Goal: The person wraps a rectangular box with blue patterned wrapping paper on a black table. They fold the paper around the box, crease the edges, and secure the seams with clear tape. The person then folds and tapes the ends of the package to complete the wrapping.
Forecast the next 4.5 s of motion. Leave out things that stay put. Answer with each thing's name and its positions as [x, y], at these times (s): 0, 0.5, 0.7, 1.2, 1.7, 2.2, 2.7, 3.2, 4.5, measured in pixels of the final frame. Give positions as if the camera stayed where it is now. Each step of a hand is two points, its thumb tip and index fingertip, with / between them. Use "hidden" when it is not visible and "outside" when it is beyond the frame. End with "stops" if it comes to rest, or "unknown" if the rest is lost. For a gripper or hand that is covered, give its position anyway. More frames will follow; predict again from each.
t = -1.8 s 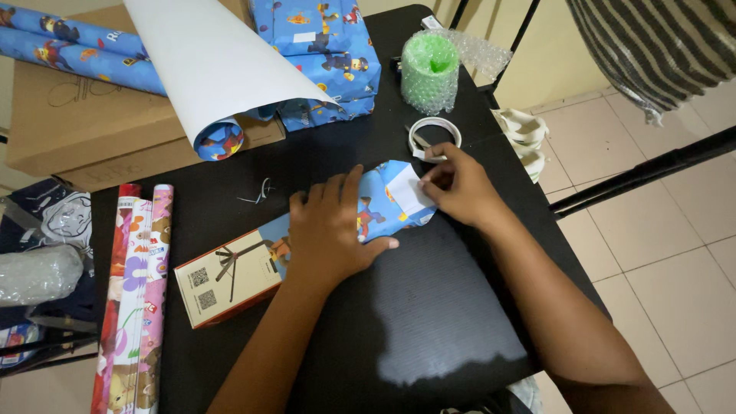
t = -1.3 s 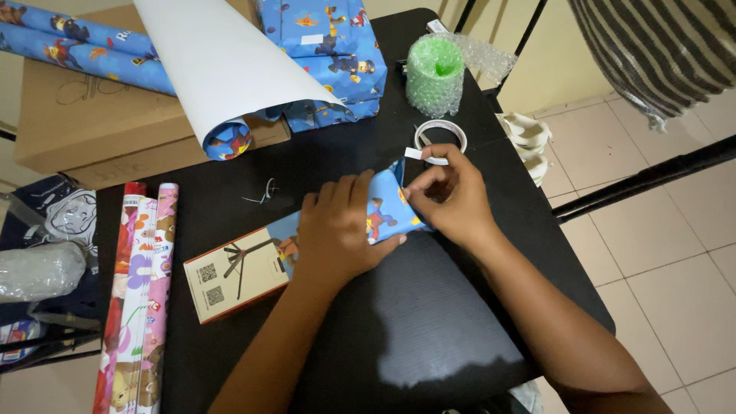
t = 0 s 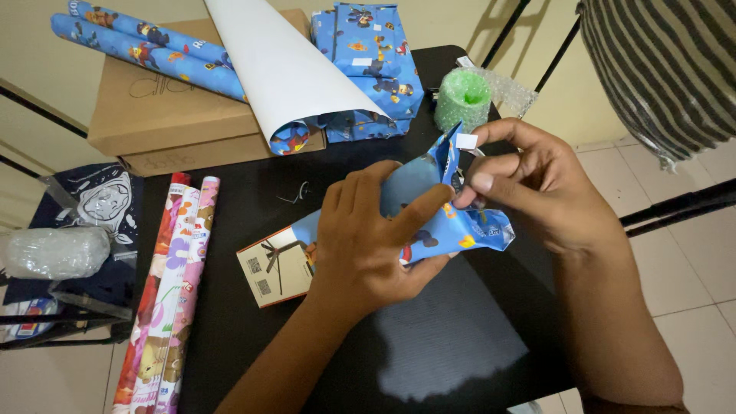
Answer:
small piece of white tape: [466, 141] [462, 193] [457, 194] [456, 195] [445, 199] [444, 198] [441, 199] [444, 200] [447, 196]
left hand: [449, 253]/[447, 183] [447, 251]/[441, 179] [448, 252]/[442, 177] [450, 251]/[441, 174] stops
right hand: [482, 179]/[472, 146] [477, 192]/[469, 193] [472, 193]/[463, 191] [463, 197]/[461, 196] [456, 200]/[455, 198] [451, 202]/[457, 199] [450, 204]/[453, 197] [455, 204]/[454, 195] [456, 187]/[462, 193]

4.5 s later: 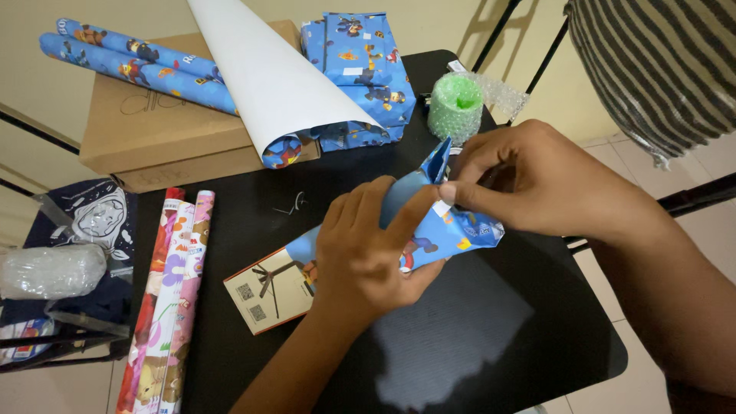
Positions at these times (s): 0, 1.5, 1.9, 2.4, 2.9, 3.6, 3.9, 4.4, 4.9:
long box partly wrapped in blue paper: [354, 245] [372, 245] [374, 245] [392, 233] [406, 193] [414, 187] stops
small piece of white tape: [442, 207] hidden [451, 219] [429, 192] [369, 162] [388, 127] stops
left hand: [443, 252]/[434, 183] [456, 274]/[455, 209] [459, 277]/[445, 216] [462, 266]/[396, 166] [414, 248]/[354, 148] [412, 234]/[367, 144] [413, 235]/[369, 145] [412, 235]/[371, 148] [410, 238]/[372, 151]
right hand: [451, 198]/[457, 204] [458, 215]/[409, 173] [459, 214]/[410, 173] [446, 291]/[409, 195] [415, 245]/[411, 127] [417, 222]/[429, 126] [417, 221]/[432, 125] [413, 225]/[424, 135] [413, 228]/[420, 140]

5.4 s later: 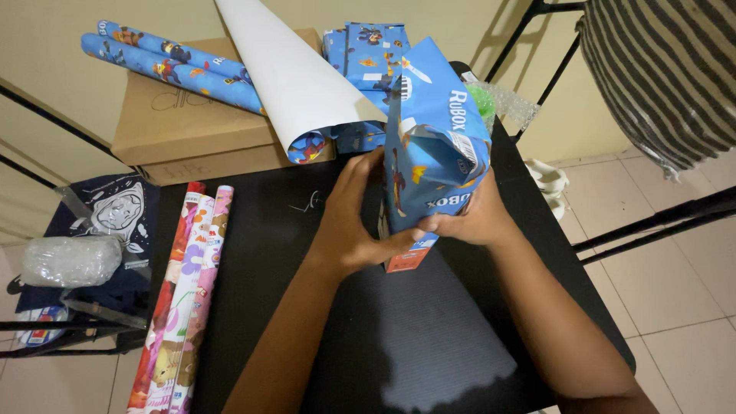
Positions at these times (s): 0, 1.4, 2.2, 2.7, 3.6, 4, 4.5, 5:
long box partly wrapped in blue paper: [429, 184] [435, 177] [428, 177] [424, 177] [429, 172] [444, 173] [438, 170] [433, 161]
small piece of white tape: [407, 125] [446, 143] [430, 140] [429, 139] [432, 132] [449, 133] [444, 131] [439, 122]
left hand: [420, 233]/[385, 147] [409, 205]/[381, 152] [401, 198]/[383, 146] [403, 200]/[382, 147] [402, 197]/[381, 145] [396, 181]/[377, 111] [399, 177]/[390, 118] [394, 197]/[395, 161]
right hand: [425, 225]/[445, 136] [448, 201]/[437, 170] [510, 161]/[508, 141] [509, 146]/[512, 125] [581, 100]/[600, 71] [497, 160]/[505, 90] [463, 183]/[467, 128] [437, 209]/[446, 169]

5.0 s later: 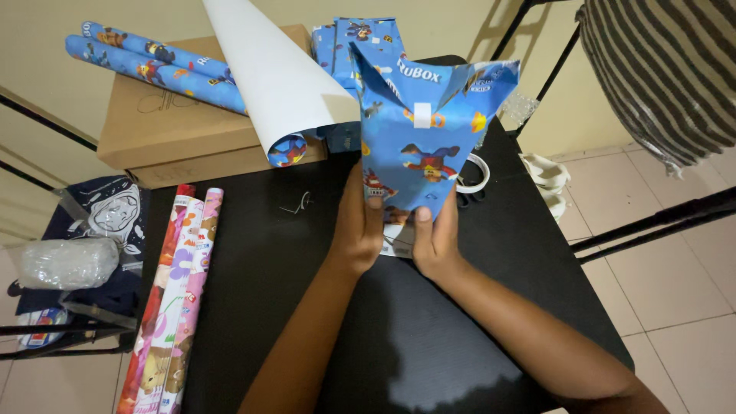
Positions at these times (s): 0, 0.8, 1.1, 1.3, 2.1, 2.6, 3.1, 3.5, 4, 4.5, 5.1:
long box partly wrapped in blue paper: [416, 155] [462, 121] [476, 117] [476, 112] [233, 209] [270, 228] [312, 246] [322, 225] [308, 219] [311, 186] [339, 198]
small piece of white tape: [422, 115] [513, 30] [530, 24] [535, 12] [92, 143] hidden hidden hidden hidden hidden hidden
left hand: [375, 193]/[378, 156] [417, 218]/[393, 158] [428, 218]/[402, 159] [426, 213]/[397, 153] [290, 220]/[244, 200] [274, 241]/[289, 232] [333, 267]/[332, 256] [345, 221]/[339, 209] [350, 245]/[318, 186] [371, 285]/[367, 276] [313, 221]/[304, 208]
right hand: [421, 205]/[432, 164] [464, 183]/[448, 161] [466, 189]/[452, 160] [469, 186]/[452, 157] [360, 289]/[373, 192] [383, 264]/[374, 198] [411, 255]/[390, 197] [419, 240]/[397, 184] [386, 249]/[364, 180] [384, 218]/[367, 164] [403, 230]/[386, 176]

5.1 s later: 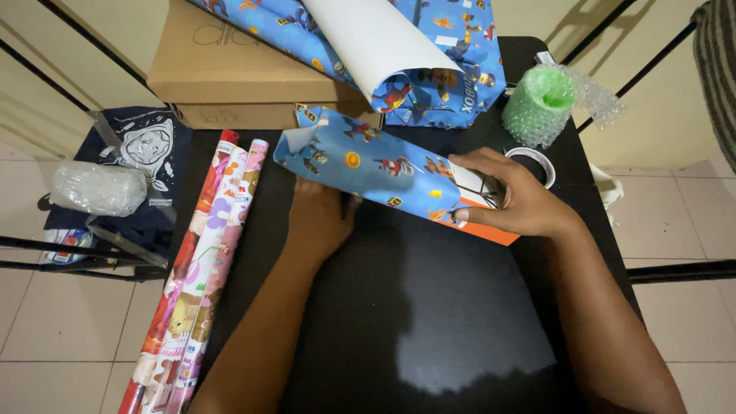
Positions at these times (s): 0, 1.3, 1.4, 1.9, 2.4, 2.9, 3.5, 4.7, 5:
long box partly wrapped in blue paper: [403, 178] [390, 204] [389, 205] [391, 210] [392, 220] [392, 220] [392, 220] hidden hidden
loosely rolled wrapping paper sheet, white side out: [379, 41] [379, 41] [365, 32] [410, 34] [418, 71] [310, 124] [328, 165] [383, 186] [408, 184]
left hand: [358, 196]/[350, 181] [394, 213]/[391, 201] [393, 214]/[392, 202] [380, 204]/[383, 184] [383, 191]/[362, 144] [316, 152]/[299, 129] [298, 174]/[288, 131] [298, 166]/[302, 119] [348, 164]/[308, 110]
right hand: [457, 222]/[448, 163] [437, 96]/[463, 55] [445, 72]/[454, 49] [524, 75]/[521, 61] [560, 118]/[568, 109] [538, 178]/[547, 165] [588, 211]/[553, 193] [508, 232]/[483, 169] [557, 173]/[499, 165]

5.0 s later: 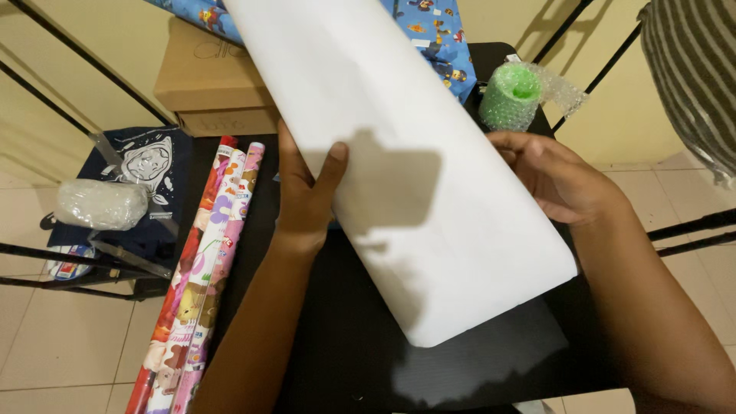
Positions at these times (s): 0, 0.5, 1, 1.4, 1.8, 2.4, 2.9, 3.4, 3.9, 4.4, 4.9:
long box partly wrapped in blue paper: hidden hidden hidden hidden [428, 195] [567, 151] [603, 111] [511, 83] [571, 86] [629, 100] [518, 123]
loosely rolled wrapping paper sheet, white side out: [397, 161] [414, 174] [400, 185] [375, 199] [349, 206] [353, 187] [433, 191] [430, 191] [411, 192] [389, 206] [404, 208]
left hand: [343, 146]/[306, 103] [324, 144]/[341, 133] [301, 145]/[309, 131] [290, 151]/[293, 136] [293, 153]/[288, 136] [313, 158]/[302, 116] [393, 142]/[401, 107] [371, 130]/[381, 93] [367, 142]/[358, 129] [352, 139]/[343, 122] [353, 142]/[360, 112]
right hand: [529, 146]/[481, 147] [514, 132]/[498, 115] [525, 157]/[518, 97] [420, 208]/[410, 154] [428, 228]/[412, 165] [575, 209]/[612, 141] [606, 165]/[591, 114] [549, 119]/[505, 92] [600, 139]/[540, 97] [651, 147]/[500, 130] [554, 133]/[500, 111]

